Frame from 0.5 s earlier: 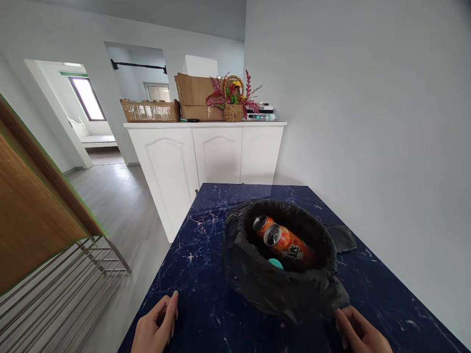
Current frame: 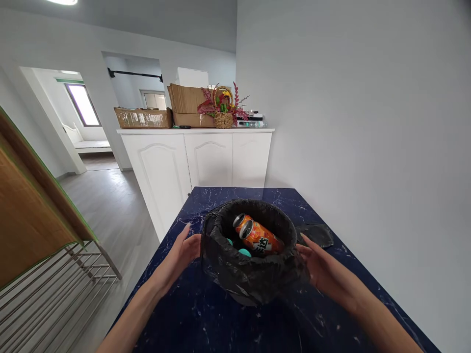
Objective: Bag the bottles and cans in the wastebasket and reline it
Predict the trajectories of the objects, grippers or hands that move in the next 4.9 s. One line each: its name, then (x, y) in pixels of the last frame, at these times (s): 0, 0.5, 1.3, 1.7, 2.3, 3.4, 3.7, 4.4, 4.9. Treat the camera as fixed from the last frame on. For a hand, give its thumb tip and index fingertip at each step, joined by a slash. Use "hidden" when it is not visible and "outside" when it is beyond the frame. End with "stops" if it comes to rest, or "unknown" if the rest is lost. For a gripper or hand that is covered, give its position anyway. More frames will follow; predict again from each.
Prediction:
black plastic trash bag: (250, 259) (256, 237) (274, 224) (269, 213) (248, 158) outside (178, 335) outside outside
left hand: (195, 226)/(213, 245) (206, 208)/(198, 211) (247, 170)/(230, 163) (261, 152)/(248, 146) (111, 36)/outside outside unknown
right hand: (298, 236)/(285, 247) (314, 207)/(317, 215) (299, 182)/(303, 184) (293, 186)/(296, 186) (341, 94)/(368, 89) (292, 288)/(294, 261) (315, 317)/(320, 308) (325, 335)/outside outside

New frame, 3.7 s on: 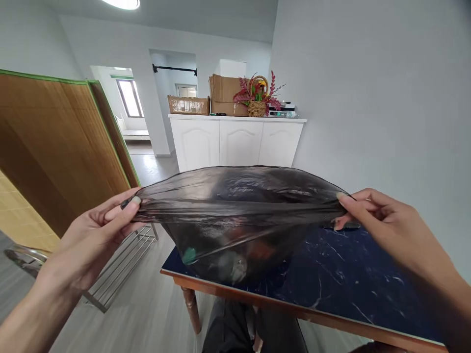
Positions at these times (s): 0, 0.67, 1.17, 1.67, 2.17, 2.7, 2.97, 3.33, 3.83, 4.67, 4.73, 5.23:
black plastic trash bag: (235, 226) (230, 265) (231, 277) (219, 299) (234, 297) (239, 272) (252, 278) (252, 283) (249, 291) (230, 250) (230, 251) (233, 252)
right hand: (338, 201)/(341, 212) (343, 217)/(338, 231) (284, 236)/(282, 241) (216, 251)/(222, 215) (219, 229)/(212, 235) (304, 215)/(298, 224) (313, 233)/(300, 223) (303, 302)/(276, 244) (296, 222)/(273, 238) (227, 181)/(233, 197) (221, 194)/(229, 203) (229, 193)/(228, 206)

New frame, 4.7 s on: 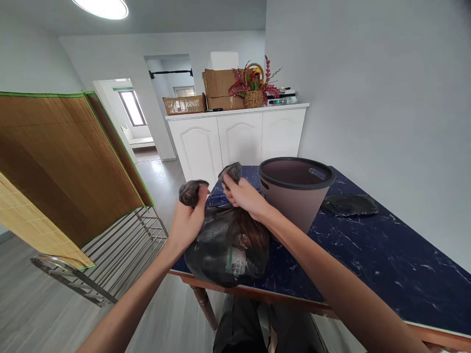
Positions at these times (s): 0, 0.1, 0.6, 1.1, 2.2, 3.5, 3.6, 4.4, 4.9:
black plastic trash bag: (227, 245) (228, 247) (230, 248) (228, 253) (230, 251) (225, 238) (227, 235) (221, 237) (279, 291)
left hand: (211, 185)/(210, 197) (219, 192)/(212, 191) (209, 192)/(206, 198) (210, 204)/(212, 213) (207, 198)/(214, 225) (198, 205)/(197, 205) (198, 206)/(197, 206) (198, 209)/(200, 207) (186, 211)/(191, 216)
right hand: (218, 173)/(227, 190) (214, 188)/(223, 196) (219, 185)/(222, 200) (204, 209)/(207, 206) (228, 206)/(214, 203) (259, 237)/(241, 229) (261, 239)/(245, 232) (225, 224)/(222, 223) (288, 248)/(287, 255)

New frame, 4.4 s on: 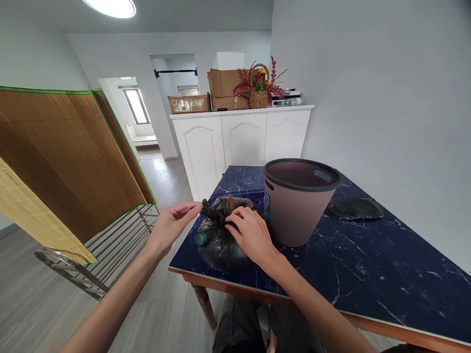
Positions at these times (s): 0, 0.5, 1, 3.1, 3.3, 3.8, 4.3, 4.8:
black plastic trash bag: (224, 236) (284, 293) hidden (397, 235) stops
black plastic bin liner: (355, 209) (355, 209) (355, 209) (355, 209) (355, 209) (339, 203) (317, 197) (309, 201)
left hand: (203, 207)/(205, 206) (190, 210)/(195, 215) (225, 214)/(225, 222) (248, 196)/(245, 197) (247, 197)/(245, 198) (247, 198)/(246, 199) (246, 198)/(244, 199) (246, 203)/(243, 204)
right hand: (229, 224)/(226, 222) (296, 249)/(294, 256) unknown

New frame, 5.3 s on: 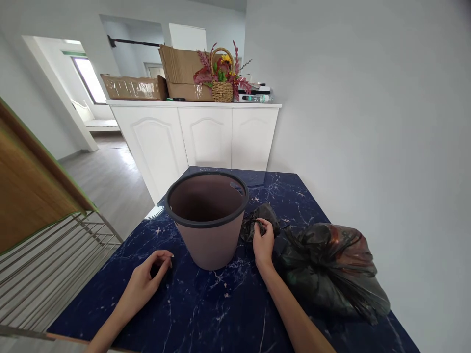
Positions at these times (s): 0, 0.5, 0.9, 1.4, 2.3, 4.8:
black plastic bin liner: (260, 223) (258, 228) (249, 276) outside hidden hidden
left hand: (171, 260)/(173, 256) (166, 276)/(169, 273) (160, 292)/(165, 287) outside/(168, 298) outside/(93, 343) unknown
right hand: (257, 221)/(257, 221) (257, 226)/(259, 226) (255, 266)/(256, 260) (258, 312)/(252, 282) outside unknown

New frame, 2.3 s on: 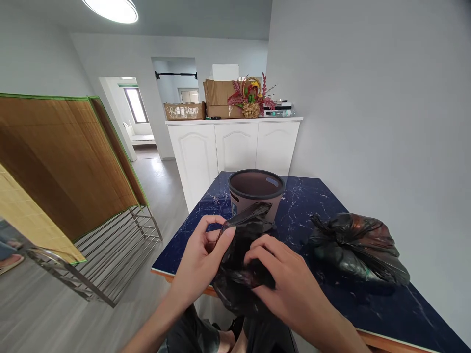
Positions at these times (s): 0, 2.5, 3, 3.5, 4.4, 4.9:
black plastic bin liner: (243, 260) (277, 206) (257, 199) (255, 199) (252, 193) (255, 197)
left hand: (235, 231)/(225, 227) (237, 162)/(226, 146) (209, 174)/(204, 163) (220, 176)/(219, 167) (220, 200)/(217, 197) (252, 218)/(230, 186)

